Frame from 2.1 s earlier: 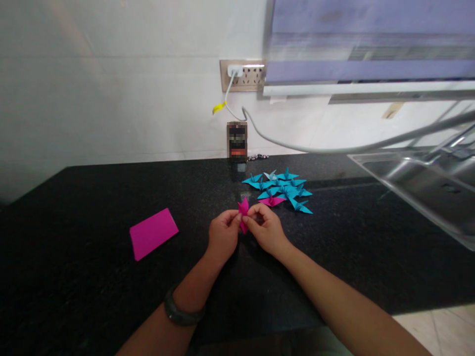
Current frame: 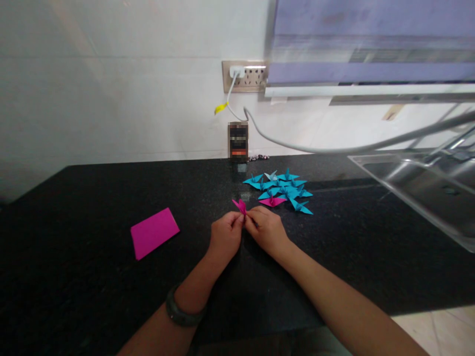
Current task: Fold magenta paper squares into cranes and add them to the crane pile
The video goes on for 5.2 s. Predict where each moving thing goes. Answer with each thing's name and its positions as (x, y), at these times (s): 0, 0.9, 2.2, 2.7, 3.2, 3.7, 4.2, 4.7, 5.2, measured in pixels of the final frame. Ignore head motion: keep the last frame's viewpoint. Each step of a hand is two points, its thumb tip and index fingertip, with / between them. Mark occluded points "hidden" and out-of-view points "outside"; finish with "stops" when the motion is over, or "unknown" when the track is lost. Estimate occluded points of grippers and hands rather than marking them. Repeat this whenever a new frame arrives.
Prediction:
partly folded magenta paper crane: (242, 209) (247, 213) (248, 214) (246, 216) (247, 217) (246, 220) stops
left hand: (241, 217)/(245, 219) (245, 217)/(247, 220) (248, 219)/(247, 218) (245, 218)/(244, 215) (244, 220)/(246, 219) (248, 219)/(246, 221) (245, 217)/(245, 220) (252, 222)/(250, 218) (248, 221)/(252, 220)

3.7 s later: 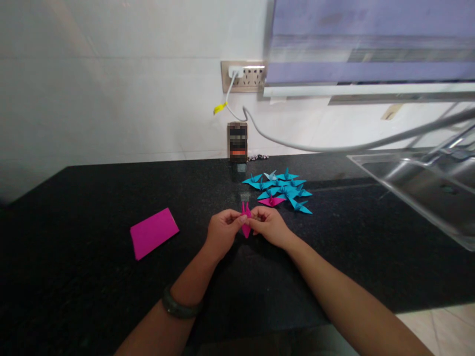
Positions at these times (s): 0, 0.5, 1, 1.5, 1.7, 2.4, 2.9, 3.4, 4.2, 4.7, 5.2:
partly folded magenta paper crane: (246, 220) (245, 219) (247, 219) (246, 221) (247, 222) (247, 224) (250, 227) (250, 228) (252, 229) (254, 233) (241, 216)
left hand: (247, 218)/(245, 220) (245, 216)/(244, 219) (251, 221)/(249, 217) (247, 220)/(251, 220) (246, 221)/(252, 224) (249, 221)/(251, 227) (252, 226)/(255, 232) (253, 227)/(255, 235) (256, 227)/(260, 234) (257, 231)/(260, 238) (245, 214)/(245, 222)
right hand: (244, 222)/(252, 223) (246, 217)/(249, 219) (247, 216)/(252, 221) (247, 218)/(243, 216) (247, 218)/(245, 218) (247, 219)/(241, 218) (246, 220)/(248, 225) (248, 220)/(250, 224) (248, 223)/(255, 224) (247, 221)/(260, 225) (253, 204)/(251, 220)

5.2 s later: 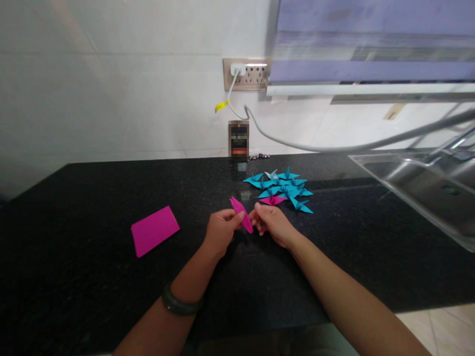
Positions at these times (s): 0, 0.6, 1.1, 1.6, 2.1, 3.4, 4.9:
left hand: (247, 213)/(246, 221) (247, 213)/(245, 216) (243, 209)/(243, 215) (244, 209)/(244, 215) (235, 204)/(234, 212) (246, 212)/(247, 218) (248, 214)/(246, 226)
right hand: (254, 203)/(252, 219) (244, 221)/(252, 231) (245, 217)/(250, 230) (242, 220)/(247, 229) (244, 219)/(248, 231) (249, 225)/(239, 224) (248, 215)/(254, 221)

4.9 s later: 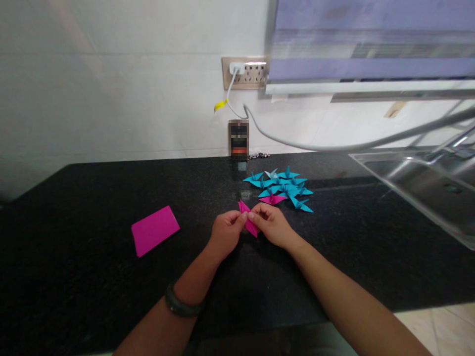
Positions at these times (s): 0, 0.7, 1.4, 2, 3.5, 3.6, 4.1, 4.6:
left hand: (247, 214)/(246, 226) (247, 209)/(250, 216) (245, 211)/(245, 221) (251, 216)/(247, 228) (248, 210)/(248, 226) (252, 213)/(249, 226) (245, 211)/(247, 222) (243, 213)/(244, 214)
right hand: (248, 215)/(254, 220) (249, 217)/(252, 222) (252, 225)/(240, 223) (247, 220)/(251, 226) (246, 220)/(251, 222) (247, 220)/(252, 222) (246, 218)/(249, 220) (245, 219)/(253, 226)

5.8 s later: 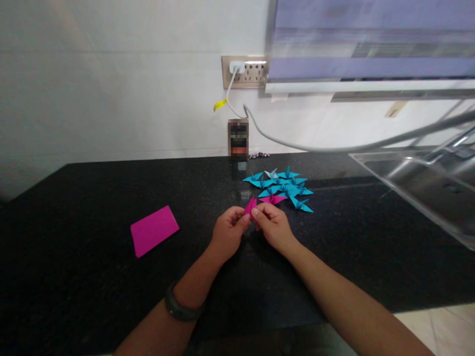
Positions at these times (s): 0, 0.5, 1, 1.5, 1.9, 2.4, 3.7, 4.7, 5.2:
left hand: (250, 215)/(249, 218) (248, 211)/(248, 210) (249, 214)/(251, 208) (248, 213)/(250, 209) (247, 211)/(248, 207) (241, 207)/(246, 208) (248, 211)/(244, 218) (246, 210)/(248, 221) (251, 220)/(251, 217)

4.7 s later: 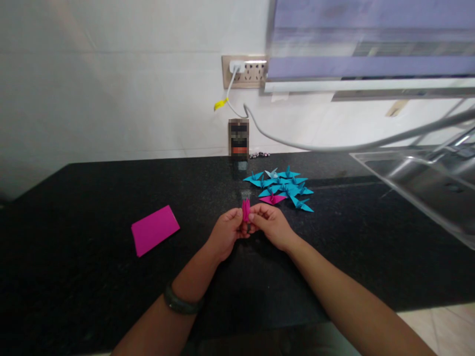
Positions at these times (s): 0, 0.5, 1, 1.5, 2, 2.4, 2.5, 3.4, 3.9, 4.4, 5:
left hand: (246, 209)/(247, 220) (251, 219)/(250, 216) (248, 220)/(253, 217) (244, 218)/(251, 219) (244, 217)/(250, 217) (250, 218)/(246, 215) (250, 218)/(245, 213) (249, 215)/(249, 227) (251, 219)/(248, 222) (247, 217)/(245, 220) (247, 216)/(247, 217)
right hand: (248, 216)/(248, 216) (253, 213)/(256, 217) (253, 215)/(255, 220) (256, 214)/(252, 217) (253, 215)/(247, 208) (253, 212)/(254, 215) (253, 212)/(255, 216) (249, 216)/(255, 221) (252, 213)/(254, 202) (252, 220)/(250, 224) (251, 224)/(250, 225)

